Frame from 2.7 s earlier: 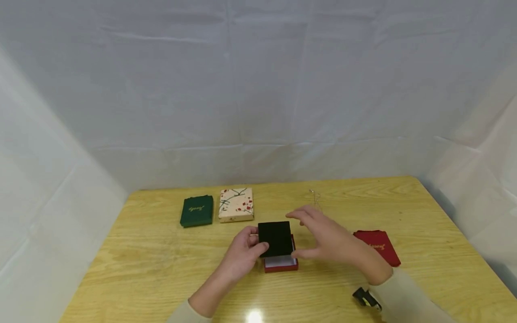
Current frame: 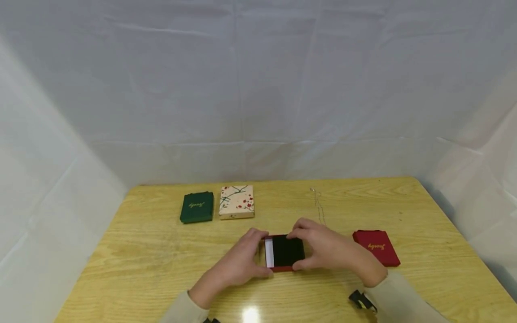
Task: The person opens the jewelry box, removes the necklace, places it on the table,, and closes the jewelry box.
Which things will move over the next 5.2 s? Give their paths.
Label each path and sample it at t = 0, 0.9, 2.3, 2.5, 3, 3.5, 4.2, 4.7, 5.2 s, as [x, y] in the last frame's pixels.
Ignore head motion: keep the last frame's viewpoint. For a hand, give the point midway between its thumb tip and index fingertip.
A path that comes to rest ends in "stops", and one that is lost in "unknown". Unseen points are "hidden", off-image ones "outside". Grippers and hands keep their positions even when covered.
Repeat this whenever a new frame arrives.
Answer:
right hand: [282, 250] [275, 254] [277, 252] [277, 252] [280, 247] [308, 237] [349, 242] [362, 247] [355, 245]

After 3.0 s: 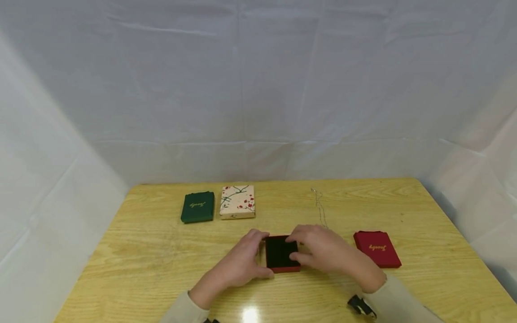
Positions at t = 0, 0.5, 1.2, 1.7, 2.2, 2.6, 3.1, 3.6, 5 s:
red jewelry box base: [283, 255] [282, 255] [282, 255] [283, 255] [283, 255] [284, 255] [284, 256] [283, 256] [283, 267]
red jewelry box lid with gold lettering: [377, 249] [377, 249] [377, 249] [377, 249] [371, 247] [357, 242] [332, 240] [305, 242] [283, 252]
right hand: [281, 248] [309, 237] [350, 243] [362, 248] [356, 246] [343, 240] [321, 237] [295, 240] [275, 249]

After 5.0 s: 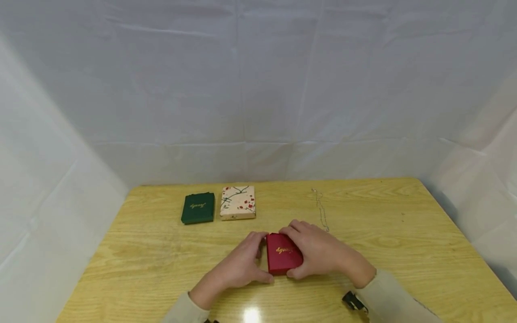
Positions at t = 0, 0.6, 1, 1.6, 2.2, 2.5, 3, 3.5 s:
red jewelry box base: [284, 267] [283, 269] [284, 269] [284, 270] [285, 270] [285, 270] [289, 260] [294, 235]
red jewelry box lid with gold lettering: [284, 253] [284, 254] [284, 255] [285, 255] [285, 255] [285, 255] [289, 244] [294, 221]
left hand: [266, 252] [267, 252] [267, 251] [268, 252] [268, 251] [267, 251] [265, 242] [261, 239]
right hand: [275, 249] [275, 251] [275, 252] [275, 252] [279, 252] [280, 252] [285, 241] [290, 218]

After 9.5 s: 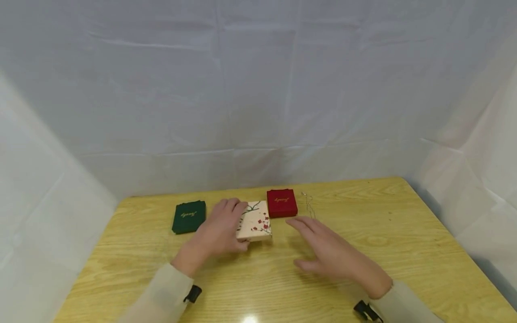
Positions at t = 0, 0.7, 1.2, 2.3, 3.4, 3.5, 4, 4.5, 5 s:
cream floral jewelry box lid: [253, 220] [272, 241] [278, 252] stops
cream jewelry box base: [255, 239] [273, 263] [278, 273] stops
left hand: [242, 221] [261, 241] [267, 249] [260, 249] stops
right hand: [282, 237] [270, 240] [270, 248] [276, 249] stops

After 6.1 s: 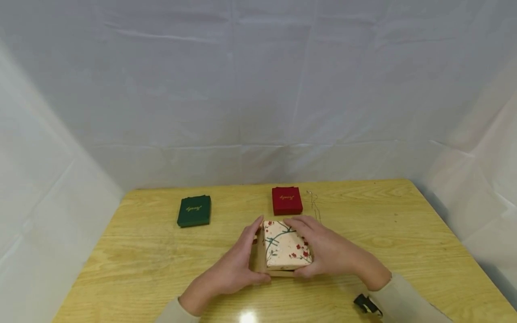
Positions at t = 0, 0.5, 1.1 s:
cream floral jewelry box lid: [288, 244] [296, 242] [315, 241]
cream jewelry box base: [281, 272] [278, 258] [279, 260]
right hand: [280, 243] [289, 241] [306, 240]

